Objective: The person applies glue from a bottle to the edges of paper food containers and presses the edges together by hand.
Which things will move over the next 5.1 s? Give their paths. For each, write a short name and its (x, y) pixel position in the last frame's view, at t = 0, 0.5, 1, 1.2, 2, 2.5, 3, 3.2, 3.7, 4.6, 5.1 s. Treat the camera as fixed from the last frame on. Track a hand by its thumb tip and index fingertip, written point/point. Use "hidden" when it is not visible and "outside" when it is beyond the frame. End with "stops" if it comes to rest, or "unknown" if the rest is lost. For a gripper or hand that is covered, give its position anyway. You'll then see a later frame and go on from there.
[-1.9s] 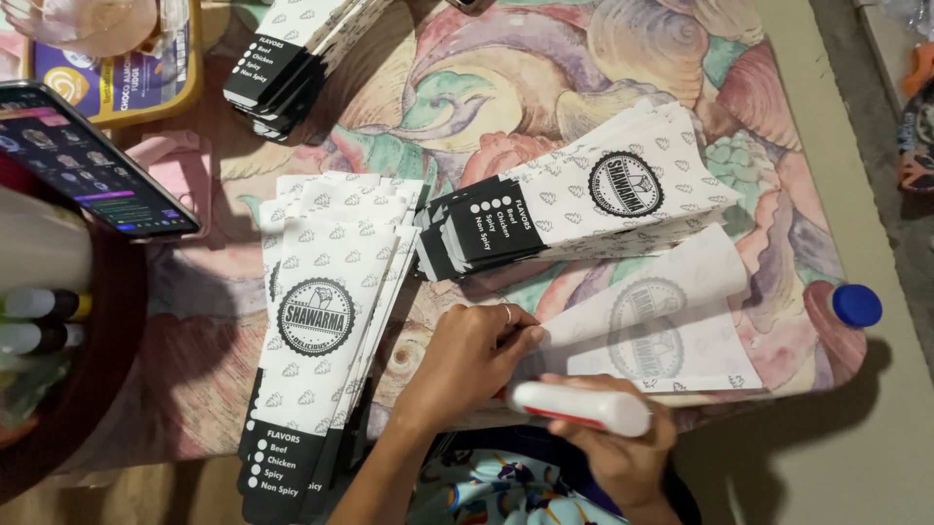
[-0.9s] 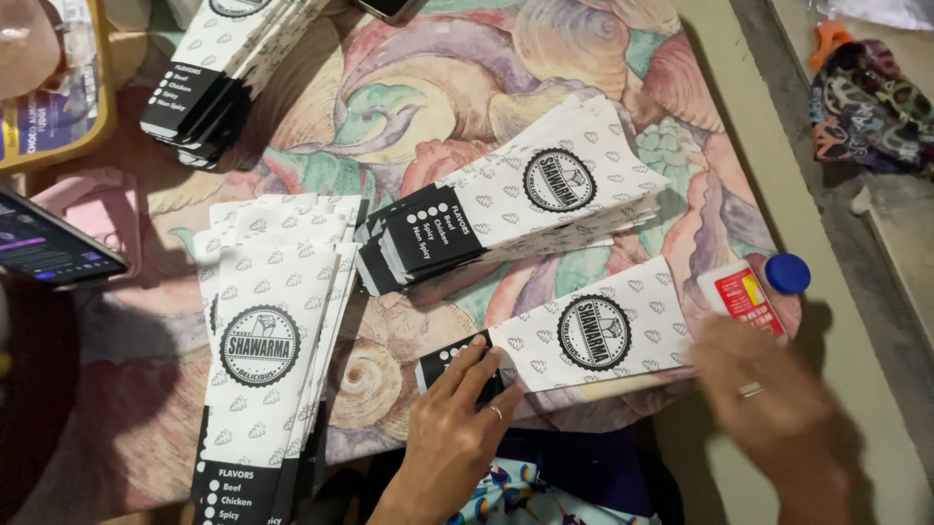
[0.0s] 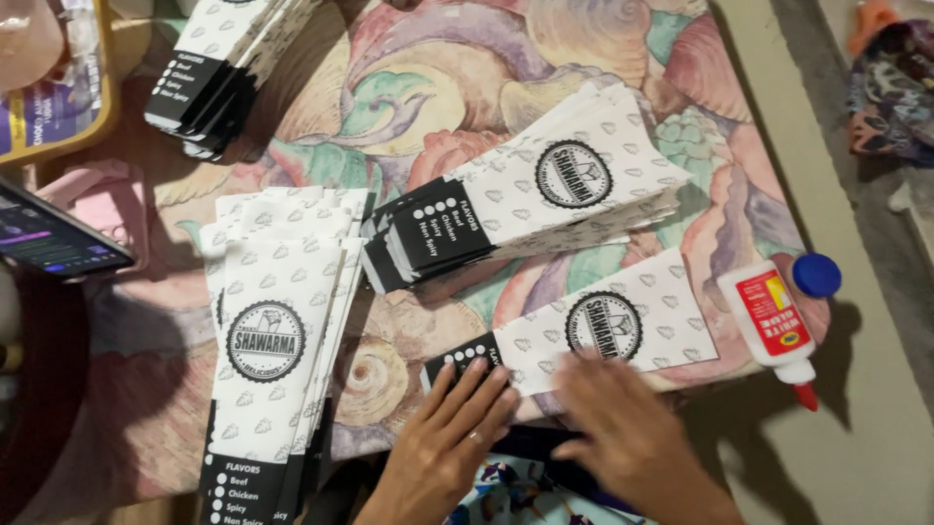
white glue bottle with red nozzle: (771, 319) (771, 319) (771, 319) (771, 319) (771, 319) (771, 319) (762, 314) (845, 347) (742, 361) (763, 364) (558, 379)
shawarma paper sleeve: (572, 334) (561, 339) (548, 346) (539, 350) (468, 364) (264, 335) stops
shawarma paper sleeve: (540, 190) (540, 190) (540, 190) (540, 190) (540, 190) (553, 304) (561, 315) (569, 309) (576, 320) stops
left hand: (495, 431)/(514, 395) (548, 431)/(538, 382) (524, 376)/(507, 325) (464, 398)/(440, 343) (389, 419)/(378, 383) (323, 363)/(307, 350) (514, 364)/(517, 343) (501, 334)/(504, 337) (503, 325)/(499, 330) (502, 323)/(501, 329) (499, 313)/(489, 333)
right hand: (554, 453)/(561, 378) (634, 411)/(654, 367) (528, 368)/(526, 306) (581, 370)/(606, 286) (629, 223)/(625, 194) (600, 325)/(576, 310) (753, 322)/(796, 292) (811, 353)/(823, 351) (735, 364)/(777, 361) (756, 368)/(797, 372) (550, 395)/(568, 357)

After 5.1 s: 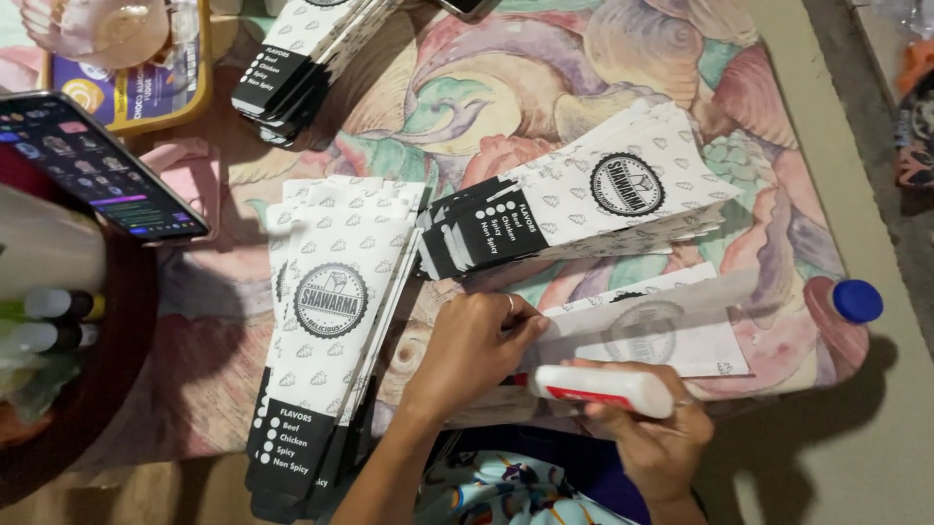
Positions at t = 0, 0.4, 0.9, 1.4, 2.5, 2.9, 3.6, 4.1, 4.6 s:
white glue bottle with red nozzle: (598, 388) (621, 389) (790, 339) stops
shawarma paper sleeve: (613, 332) (606, 330) (609, 328) (605, 324) (608, 328) (543, 345) (553, 347) (549, 347) (506, 420)
left hand: (542, 320)/(529, 338) (539, 340)/(543, 343) (553, 379)/(556, 377) (556, 379)/(555, 376) (536, 418)/(530, 397) (542, 422)/(571, 376) (508, 377)/(526, 333) (405, 430)/(431, 340) (490, 405)/(455, 455)
right hand: (587, 404)/(607, 369) (628, 395)/(645, 364) (796, 344)/(811, 328) (682, 369)/(677, 363) (658, 409)/(683, 365) (626, 424)/(641, 378) (576, 383)/(590, 311) (589, 405)/(624, 301) (625, 238)/(624, 188)

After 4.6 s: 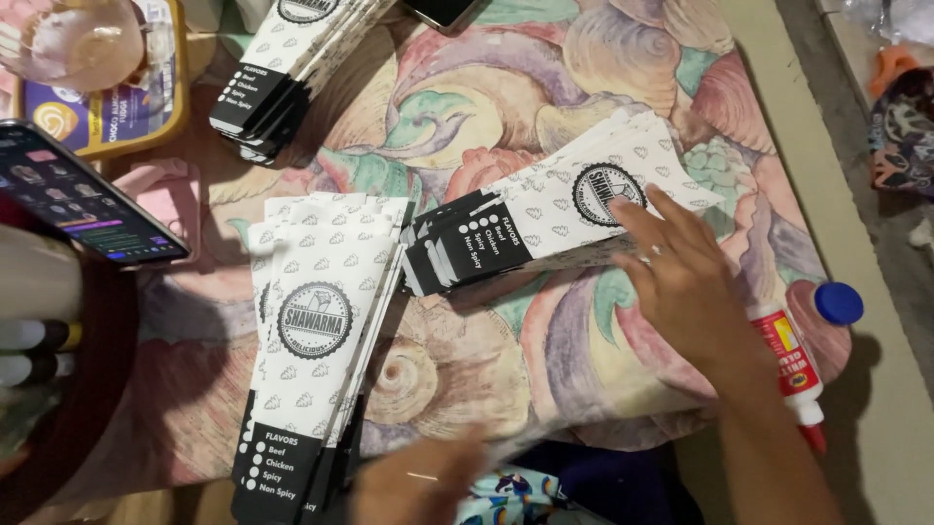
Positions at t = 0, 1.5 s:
white glue bottle with red nozzle: (788, 360) (744, 409)
shawarma paper sleeve: (504, 445) (283, 355)
shawarma paper sleeve: (572, 209) (594, 347)
left hand: (486, 430)/(453, 482) (527, 365)/(522, 370)
right hand: (617, 258)/(614, 209) (735, 419)/(782, 409)

